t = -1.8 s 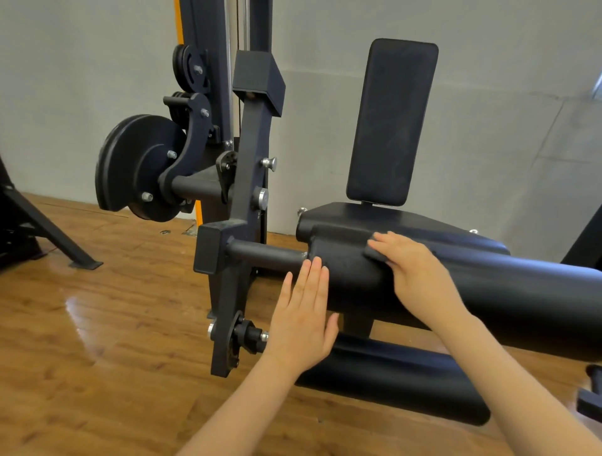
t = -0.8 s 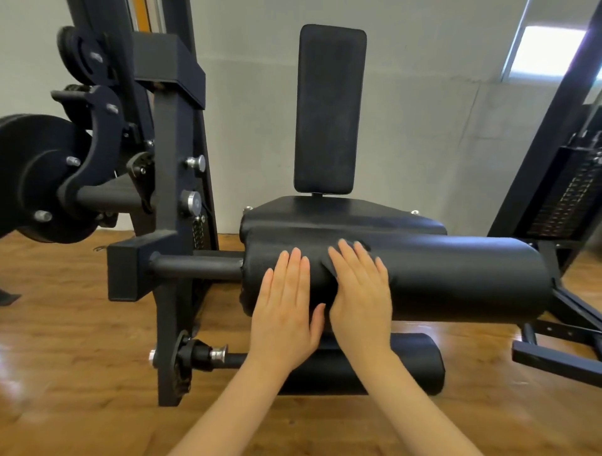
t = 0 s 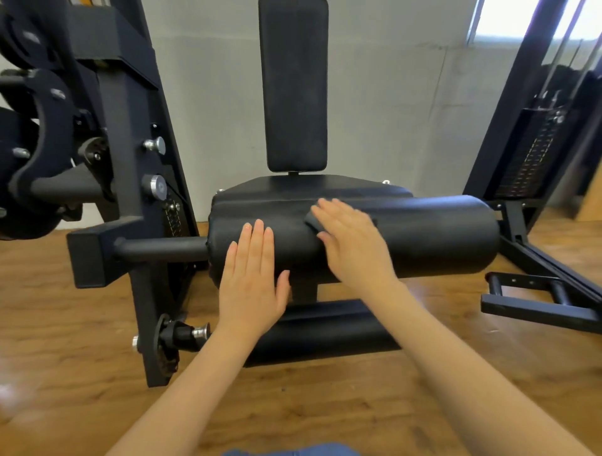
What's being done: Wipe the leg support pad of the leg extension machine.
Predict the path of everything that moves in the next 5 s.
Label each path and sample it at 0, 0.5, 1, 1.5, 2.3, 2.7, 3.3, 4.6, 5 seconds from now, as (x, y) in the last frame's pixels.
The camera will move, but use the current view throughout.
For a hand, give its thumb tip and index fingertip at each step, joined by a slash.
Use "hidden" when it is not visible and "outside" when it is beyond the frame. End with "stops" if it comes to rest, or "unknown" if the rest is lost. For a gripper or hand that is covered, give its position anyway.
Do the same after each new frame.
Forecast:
small dark gray cloth: (331, 222) (412, 213) (392, 240) (330, 219) (347, 219) (405, 215) (439, 225) (359, 218) (260, 209)
left hand: (282, 267)/(262, 228) (289, 239)/(269, 211) (296, 279)/(278, 239) (261, 274)/(230, 234) (268, 279)/(228, 235) (294, 254)/(262, 217) (320, 241)/(289, 216) (300, 261)/(275, 223) (261, 273)/(222, 232)
right hand: (320, 230)/(316, 199) (398, 215)/(395, 202) (378, 259)/(377, 229) (323, 227)/(317, 200) (319, 229)/(322, 200) (393, 220)/(391, 197) (427, 240)/(432, 212) (353, 229)/(348, 203) (245, 214)/(239, 194)

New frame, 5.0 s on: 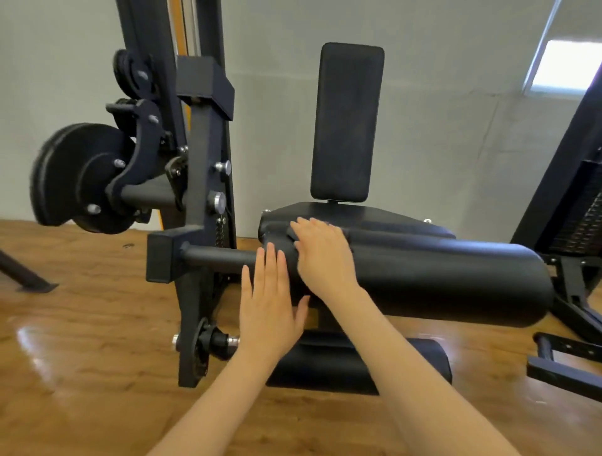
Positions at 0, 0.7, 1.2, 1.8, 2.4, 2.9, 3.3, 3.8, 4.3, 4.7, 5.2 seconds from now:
small dark gray cloth: (310, 233) (330, 266) (326, 259) (361, 261) (323, 279) (368, 273) (377, 266) (412, 269) (514, 268) (475, 272) (508, 268)
left hand: (303, 292)/(274, 250) (291, 304)/(272, 253) (293, 306)/(269, 256) (299, 307)/(273, 256) (283, 309)/(249, 265) (314, 306)/(295, 260) (321, 273)/(304, 230) (362, 303)/(342, 254) (381, 289)/(344, 242) (382, 274)/(355, 226) (376, 291)/(358, 248)
right hand: (297, 236)/(294, 218) (322, 293)/(310, 257) (313, 283)/(301, 250) (343, 273)/(339, 239) (327, 308)/(294, 282) (364, 294)/(352, 260) (372, 289)/(363, 255) (395, 288)/(398, 254) (500, 269)/(505, 247) (466, 287)/(467, 254) (496, 273)/(500, 248)

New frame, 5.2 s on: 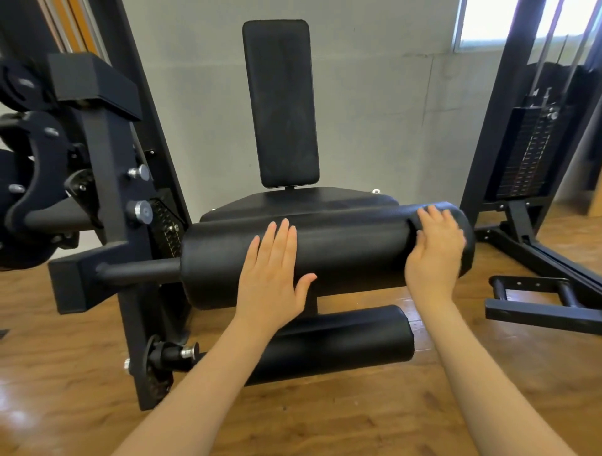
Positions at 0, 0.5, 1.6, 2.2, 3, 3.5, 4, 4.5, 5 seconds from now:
small dark gray cloth: (431, 226) (423, 232) (335, 255) (317, 333) (316, 323) (298, 346) (281, 334) (267, 336) (395, 318)
left hand: (310, 274)/(287, 234) (305, 245)/(280, 211) (299, 298)/(275, 255) (279, 378)/(258, 343) (265, 366)/(247, 338) (254, 395)/(238, 363) (255, 371)/(228, 344) (267, 373)/(238, 343) (267, 369)/(238, 342)
right hand: (422, 233)/(422, 208) (416, 249)/(416, 219) (328, 274)/(314, 245) (326, 366)/(299, 339) (316, 331)/(305, 309) (300, 365)/(288, 340) (285, 348)/(271, 320) (262, 351)/(252, 325) (395, 331)/(388, 310)

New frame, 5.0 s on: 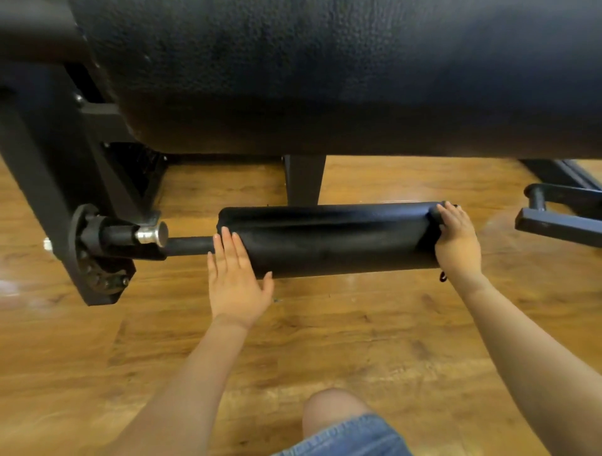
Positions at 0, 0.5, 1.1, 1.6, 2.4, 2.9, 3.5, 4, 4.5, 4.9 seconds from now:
small dark gray cloth: (448, 217) (302, 216) (255, 234) (336, 216) (254, 223) (238, 221) (285, 220) (428, 220) (326, 219) (442, 224)
left hand: (270, 265)/(229, 228) (262, 266)/(227, 228) (253, 275)/(210, 237) (266, 255)/(237, 210) (258, 285)/(226, 242) (257, 285)/(228, 242) (260, 273)/(231, 232) (270, 285)/(243, 238) (271, 284)/(245, 241) (279, 282)/(253, 238)
right hand: (444, 234)/(440, 206) (298, 230)/(286, 195) (263, 252)/(230, 222) (339, 225)/(327, 200) (256, 228)/(231, 199) (237, 223)/(219, 196) (281, 234)/(269, 204) (422, 234)/(420, 208) (327, 236)/(314, 204) (439, 236)/(437, 211)

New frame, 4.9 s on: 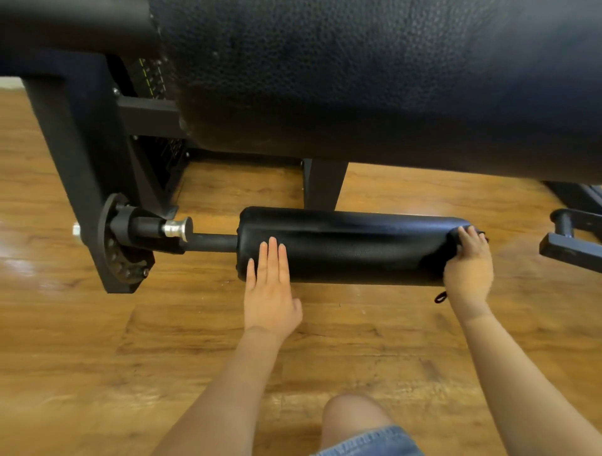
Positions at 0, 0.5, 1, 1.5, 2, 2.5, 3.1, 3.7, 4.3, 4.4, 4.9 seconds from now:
small dark gray cloth: (467, 243) (280, 227) (251, 224) (339, 224) (426, 234) (425, 253) (366, 230) (469, 236) (279, 223) (294, 233) (258, 227)
left hand: (295, 287)/(273, 240) (274, 289)/(243, 245) (275, 292)/(244, 246) (274, 285)/(246, 238) (287, 268)/(263, 222) (291, 295)/(271, 244) (287, 294)/(263, 247) (283, 284)/(264, 248) (276, 277)/(244, 241) (276, 277)/(243, 242) (273, 286)/(243, 249)
right hand: (463, 255)/(462, 229) (282, 242)/(261, 205) (260, 227)/(233, 205) (328, 233)/(324, 211) (423, 244)/(417, 216) (419, 270)/(418, 237) (353, 246)/(354, 209) (459, 240)/(460, 222) (277, 236)/(258, 208) (299, 248)/(274, 219) (268, 235)/(246, 210)

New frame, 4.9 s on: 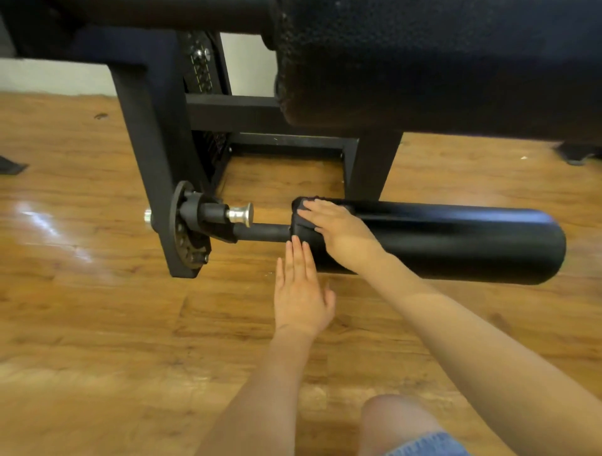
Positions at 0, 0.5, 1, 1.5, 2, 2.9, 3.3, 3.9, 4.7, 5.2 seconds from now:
small dark gray cloth: (311, 215) (359, 212) (339, 210) (492, 219) (450, 226) (331, 214) (483, 220) (536, 246) (369, 211) (360, 210)
left hand: (326, 275)/(298, 237) (327, 278)/(298, 244) (331, 268)/(299, 230) (334, 255)/(305, 216) (326, 266)/(304, 225) (324, 275)/(295, 227) (347, 256)/(324, 210) (346, 290)/(321, 242) (327, 265)/(297, 222) (326, 269)/(293, 228)
right hand: (322, 223)/(300, 198) (364, 217)/(349, 191) (345, 215)/(329, 186) (491, 225)/(486, 204) (437, 239)/(444, 208) (339, 228)/(319, 191) (480, 239)/(473, 202) (534, 266)/(533, 232) (378, 213)/(362, 191) (367, 215)/(349, 196)

